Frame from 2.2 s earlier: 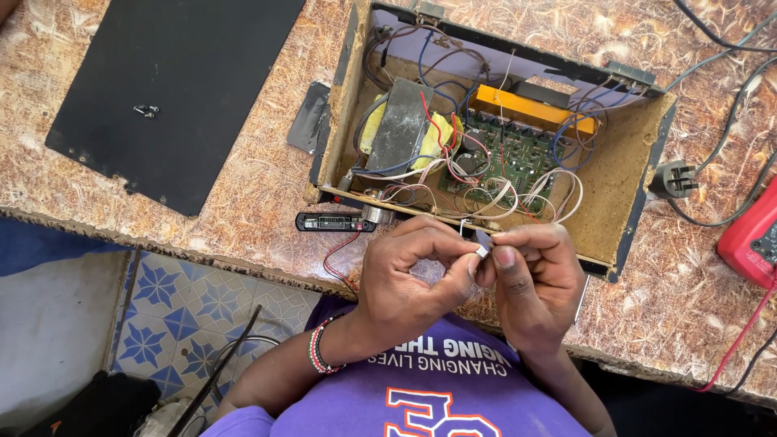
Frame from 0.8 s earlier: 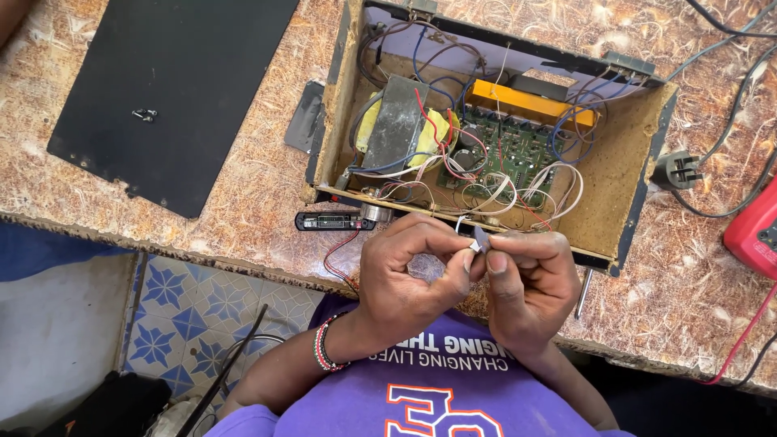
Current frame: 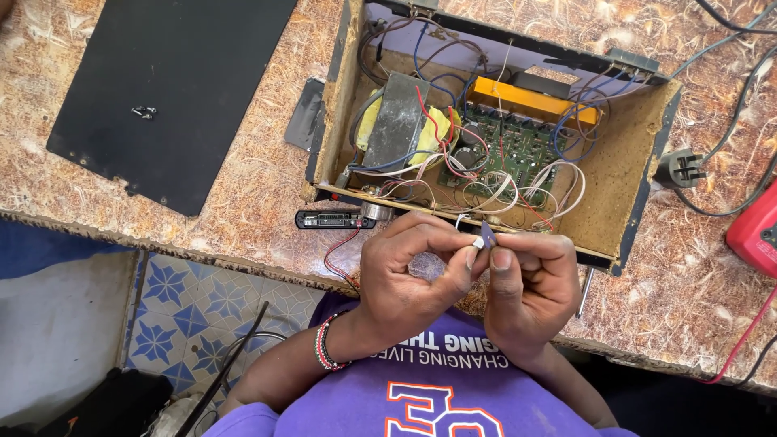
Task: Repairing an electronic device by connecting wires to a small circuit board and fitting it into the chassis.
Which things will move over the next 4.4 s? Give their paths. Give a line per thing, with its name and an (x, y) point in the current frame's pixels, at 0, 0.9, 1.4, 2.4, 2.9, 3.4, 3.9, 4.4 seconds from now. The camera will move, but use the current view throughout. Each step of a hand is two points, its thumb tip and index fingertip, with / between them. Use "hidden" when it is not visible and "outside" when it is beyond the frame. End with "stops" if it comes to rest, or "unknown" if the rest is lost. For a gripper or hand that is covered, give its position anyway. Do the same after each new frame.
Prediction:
small razor blade piece: (487, 234) (473, 233) (486, 234) (484, 238) (479, 239) (483, 256) stops
right hand: (503, 252)/(504, 240) (491, 248)/(493, 234) (505, 248)/(502, 234) (501, 253)/(504, 241) (499, 254)/(500, 243) (501, 261)/(513, 260) (502, 263)/(511, 264) (502, 260)/(504, 255)

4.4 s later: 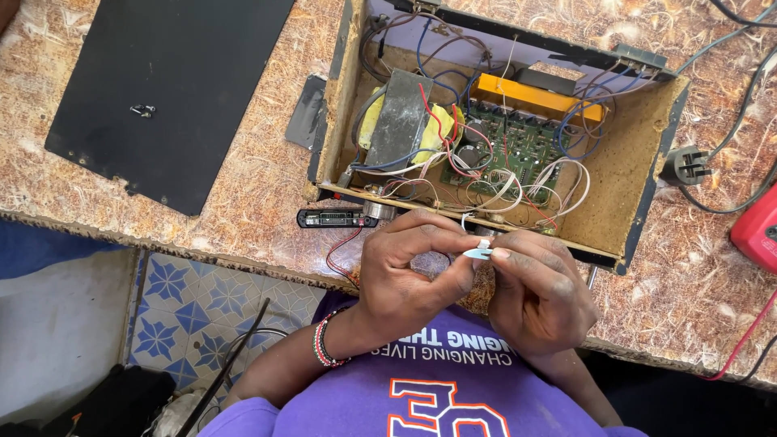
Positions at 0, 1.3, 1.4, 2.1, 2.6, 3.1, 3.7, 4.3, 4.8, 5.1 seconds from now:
white plug connector with thin wires: (483, 243) (474, 253) (474, 252) (475, 252) (477, 257) hidden hidden (477, 247) (481, 251) (488, 254)
left hand: (477, 253)/(479, 242) (470, 258)/(472, 245) (471, 259)/(472, 247) (471, 258)/(473, 244) (472, 264)/(475, 248) (468, 260)/(470, 248) (467, 260)/(470, 247) (471, 260)/(471, 247) (475, 261)/(478, 253) (480, 265)/(481, 258)

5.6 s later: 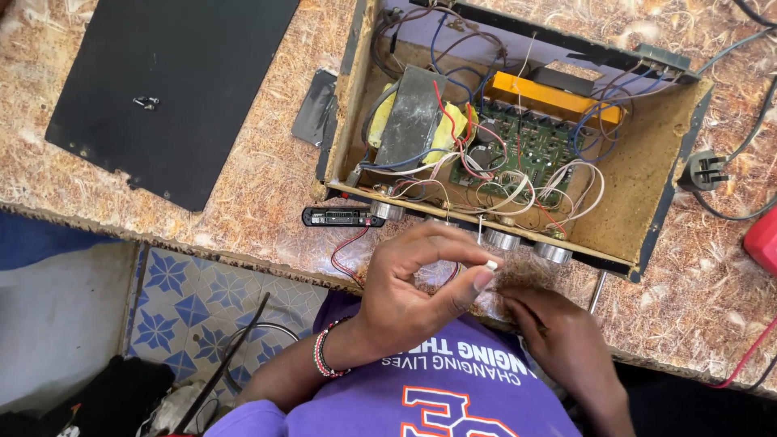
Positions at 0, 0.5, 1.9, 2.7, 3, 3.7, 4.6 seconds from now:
white plug connector with thin wires: (492, 265) (500, 257) (482, 263) (483, 247) (490, 250) (499, 255) (503, 252)
black MP3 module with green circuit board and red lead: (342, 217) (342, 217) (409, 268) (465, 256) (472, 257) (485, 250) (487, 248)
left hand: (485, 271)/(489, 261) (480, 274)/(497, 249) (422, 260)/(434, 225) (473, 280)/(484, 215) (474, 278)/(485, 236) (474, 274)/(495, 247) (476, 271)/(498, 247)
right hand: (510, 307)/(501, 292) (517, 294)/(541, 271) (482, 263)/(494, 266) (487, 248)/(497, 249) (492, 255)/(506, 253) (499, 258)/(508, 266) (504, 256)/(511, 264)

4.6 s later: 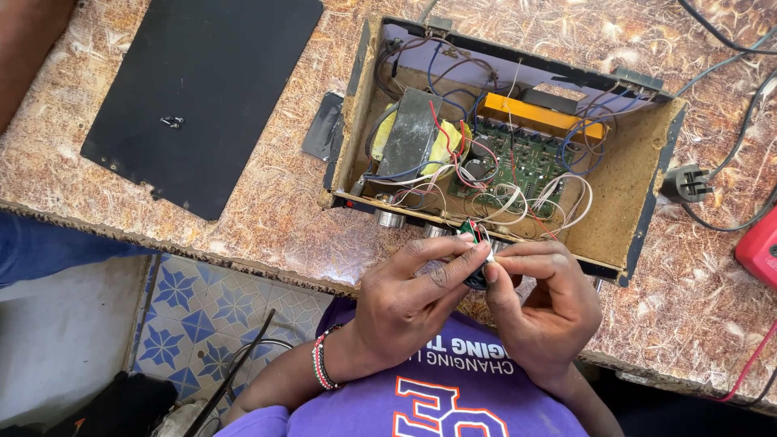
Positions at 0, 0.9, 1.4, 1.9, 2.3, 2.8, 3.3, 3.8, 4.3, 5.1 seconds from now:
white plug connector with thin wires: (490, 257) (504, 265) (461, 247) (463, 248) (464, 249) (470, 251) (463, 246) (469, 238) (466, 241) (473, 251)
black MP3 module with green circuit board and red lead: (475, 252) (453, 246) (464, 227) (465, 227) (467, 227) (469, 229) (476, 234) (458, 249) (460, 244) (475, 237)
left hand: (466, 274)/(483, 250) (453, 284)/(440, 262) (458, 260)/(456, 232) (452, 261)/(458, 234) (448, 263)/(461, 236) (457, 263)/(471, 239) (460, 267)/(450, 246) (462, 272)/(458, 244) (457, 268)/(461, 246) (464, 265)/(465, 256)
right hand: (492, 260)/(498, 268) (510, 274)/(507, 266) (468, 256)/(475, 252) (472, 256)/(475, 249) (473, 257)/(475, 252) (477, 260)/(476, 251) (480, 258)/(476, 240) (480, 249)/(476, 233) (479, 247)/(475, 231) (475, 261)/(486, 245)

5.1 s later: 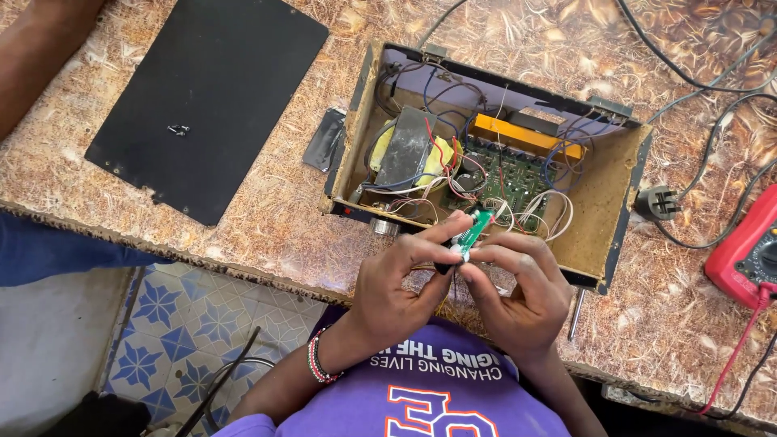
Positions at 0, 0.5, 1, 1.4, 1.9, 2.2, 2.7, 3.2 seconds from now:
white plug connector with thin wires: (464, 255) (509, 244) (552, 233) (512, 224) (493, 229) (514, 218) hidden hidden
black MP3 module with green circuit board and red lead: (466, 239) (486, 251) (551, 224) (526, 225) (542, 229) (559, 225) (514, 198) (514, 198)
left hand: (456, 268)/(457, 258) (456, 274)/(473, 280) (448, 251)/(457, 234) (506, 261)/(495, 216) (500, 248)/(494, 242) (487, 287)/(490, 253) (416, 376)/(469, 335) (344, 224)/(343, 204)
right hand: (466, 264)/(476, 251) (487, 270)/(501, 237) (551, 246)/(566, 214) (533, 247)/(551, 207) (561, 247)/(616, 215) (599, 275)/(622, 206) (652, 260)/(645, 243) (656, 232)/(674, 209)

